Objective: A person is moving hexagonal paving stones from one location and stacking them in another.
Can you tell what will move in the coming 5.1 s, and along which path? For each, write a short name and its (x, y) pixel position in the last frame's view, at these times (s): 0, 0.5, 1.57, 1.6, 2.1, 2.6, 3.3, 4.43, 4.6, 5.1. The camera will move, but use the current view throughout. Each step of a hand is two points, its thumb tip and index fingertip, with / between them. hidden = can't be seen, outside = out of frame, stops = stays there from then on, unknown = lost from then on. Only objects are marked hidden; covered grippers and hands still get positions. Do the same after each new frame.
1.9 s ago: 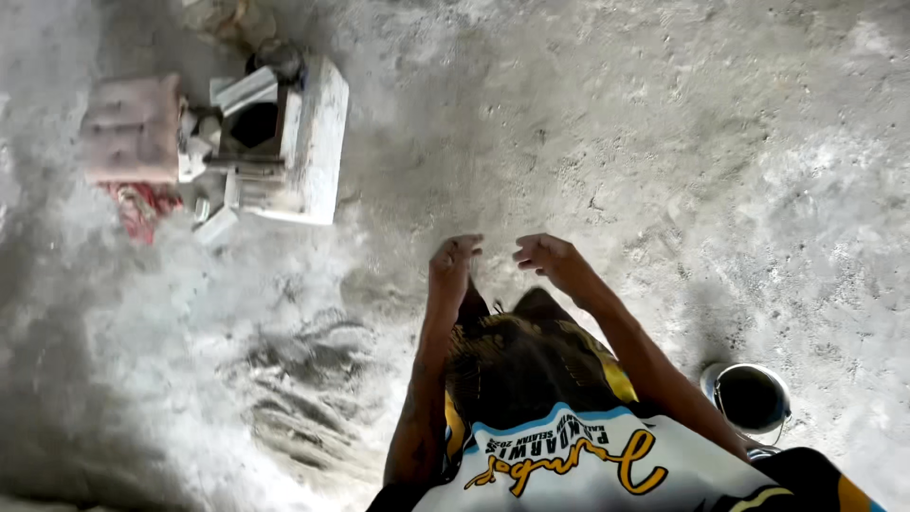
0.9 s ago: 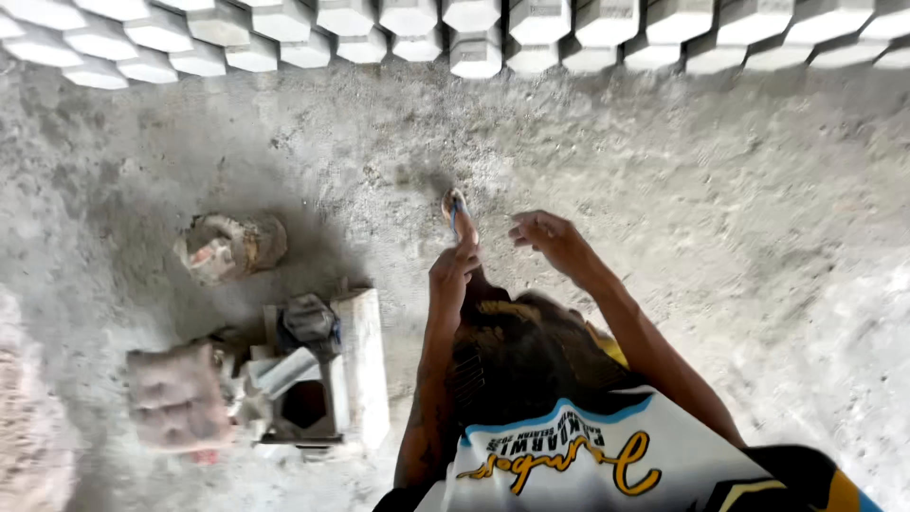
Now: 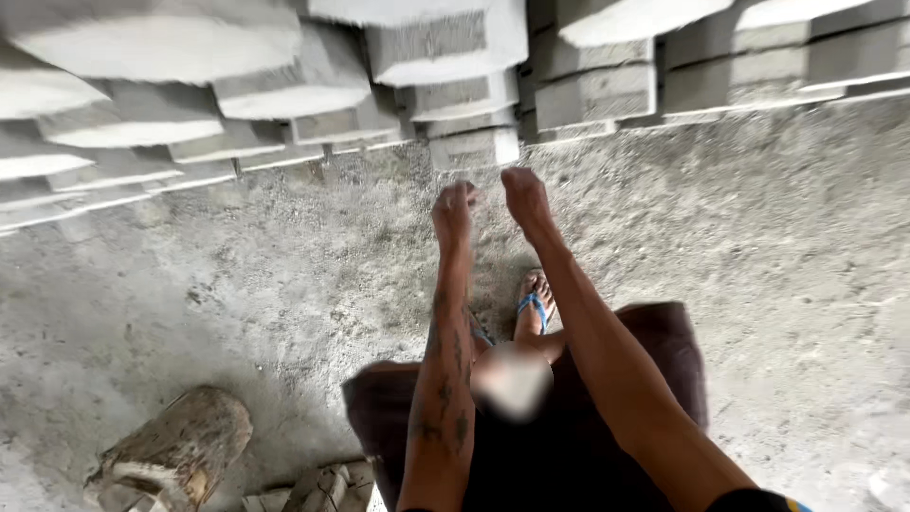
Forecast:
light gray hexagonal paver stack: (472, 145) (477, 135) (477, 237) (477, 250) hidden hidden outside outside outside outside
left hand: (464, 187)/(474, 190) (447, 132)/(433, 142) (450, 222)/(429, 227) (450, 234)/(428, 236) unknown
right hand: (501, 179)/(506, 181) (500, 136)/(512, 142) (509, 214)/(518, 224) (512, 224)/(521, 232) unknown

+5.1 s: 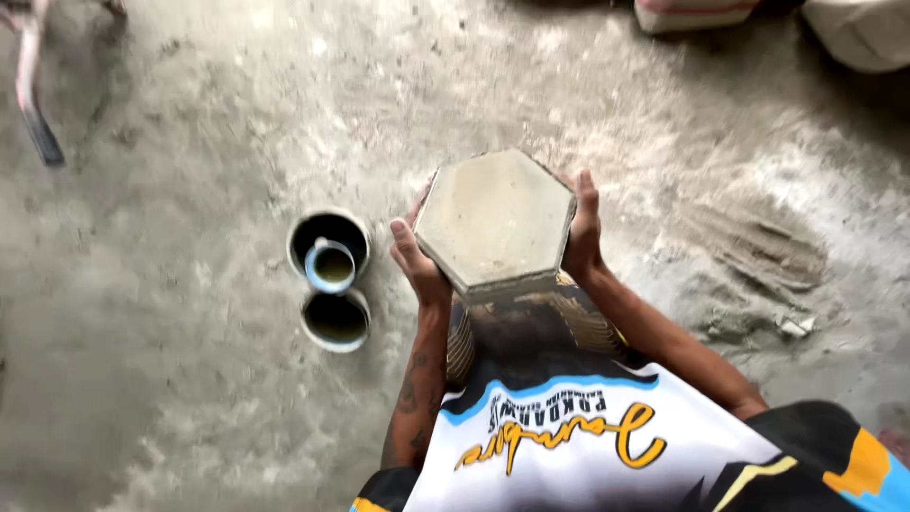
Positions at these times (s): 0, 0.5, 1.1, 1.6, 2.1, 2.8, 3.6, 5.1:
light gray hexagonal paver stack: (495, 222) outside outside outside outside outside outside hidden
left hand: (398, 219)/(430, 181) outside outside outside outside unknown
right hand: (583, 174)/(535, 158) outside outside outside outside outside unknown

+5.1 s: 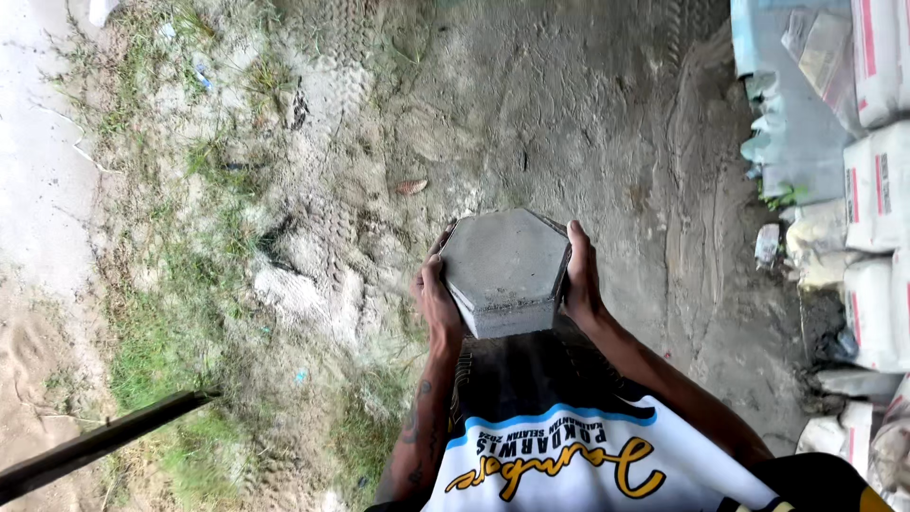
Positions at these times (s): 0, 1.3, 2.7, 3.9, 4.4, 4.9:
light gray hexagonal paver stack: (503, 265) outside outside outside outside outside
left hand: (441, 255)/(447, 227) outside outside outside outside outside
right hand: (571, 213)/(564, 220) outside outside outside outside outside

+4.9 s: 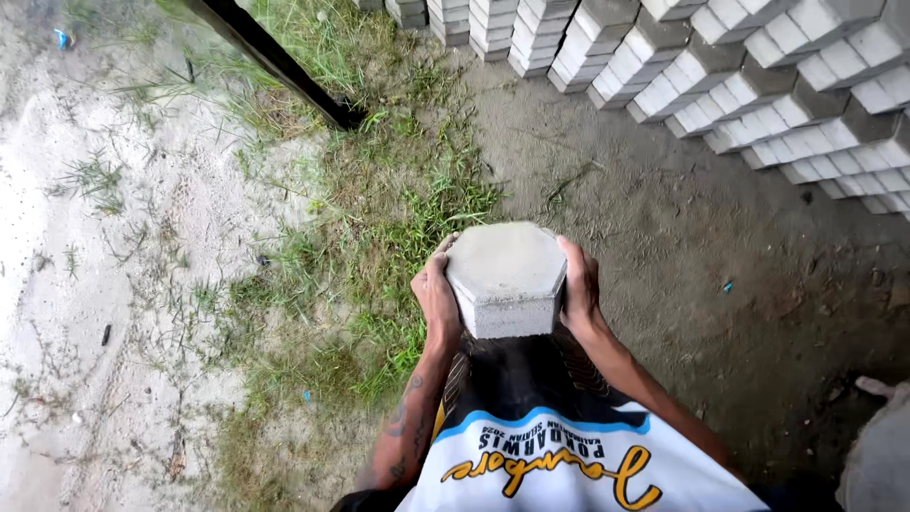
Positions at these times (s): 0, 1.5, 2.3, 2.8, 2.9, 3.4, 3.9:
light gray hexagonal paver stack: (505, 270) outside outside outside outside outside outside
left hand: (447, 259)/(454, 236) outside outside outside outside outside outside
right hand: (558, 239)/(546, 258) outside outside outside outside outside outside

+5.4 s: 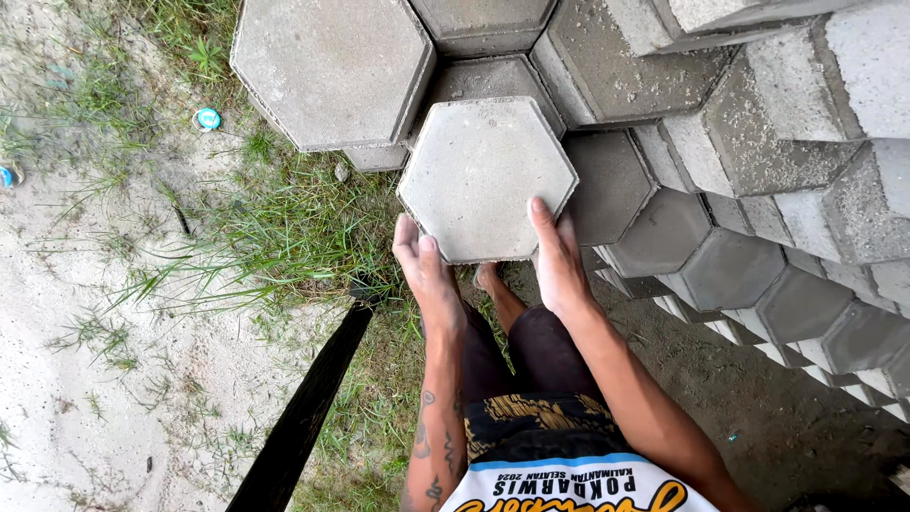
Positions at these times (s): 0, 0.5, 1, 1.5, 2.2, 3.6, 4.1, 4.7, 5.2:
light gray hexagonal paver stack: (486, 178) (480, 147) (490, 126) (484, 123) (462, 129) stops
brownish gray hexagonal paver: (604, 185) (604, 185) (604, 185) (604, 185) (584, 190) (570, 207) (576, 186) (569, 189) (569, 189)
left hand: (427, 228)/(412, 215) (434, 164)/(382, 157) (444, 148)/(390, 138) (426, 151)/(427, 145) (574, 190)/(520, 182) (541, 185)/(496, 198) (565, 185)/(511, 200) (589, 261)/(564, 253) (608, 240)/(588, 242)
right hand: (541, 186)/(566, 186) (512, 152)/(527, 171) (537, 142)/(554, 172) (528, 154)/(534, 169) (617, 220)/(629, 222) (577, 227)/(571, 224) (584, 214)/(564, 215) (651, 275)/(624, 274) (659, 259)/(642, 263)

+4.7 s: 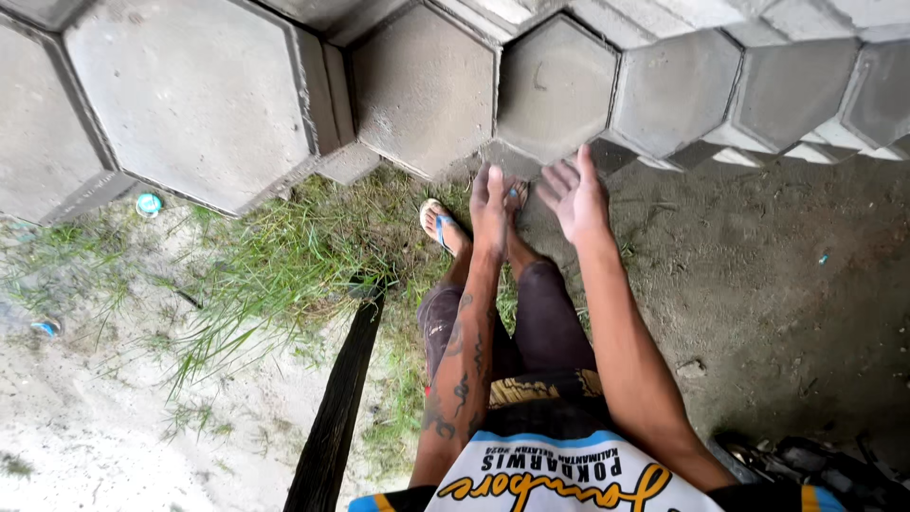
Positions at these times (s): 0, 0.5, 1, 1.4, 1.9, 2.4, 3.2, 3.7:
gray hexagonal paver with curved mark: (556, 88) (555, 94) (555, 99) (553, 104) (560, 102) (556, 138) (575, 232) (571, 169)
left hand: (491, 166)/(479, 166) (514, 128)/(507, 140) (518, 134)/(499, 153) (523, 135)/(508, 150) (519, 144)/(520, 150) (524, 170)/(526, 179) (589, 211)/(543, 184) (530, 223)/(489, 206)
right hand: (578, 142)/(562, 154) (583, 119)/(578, 131) (580, 125)/(577, 128) (577, 138)/(580, 136) (575, 133)/(610, 99) (542, 74)/(581, 33) (574, 264)/(569, 234) (578, 204)/(555, 199)

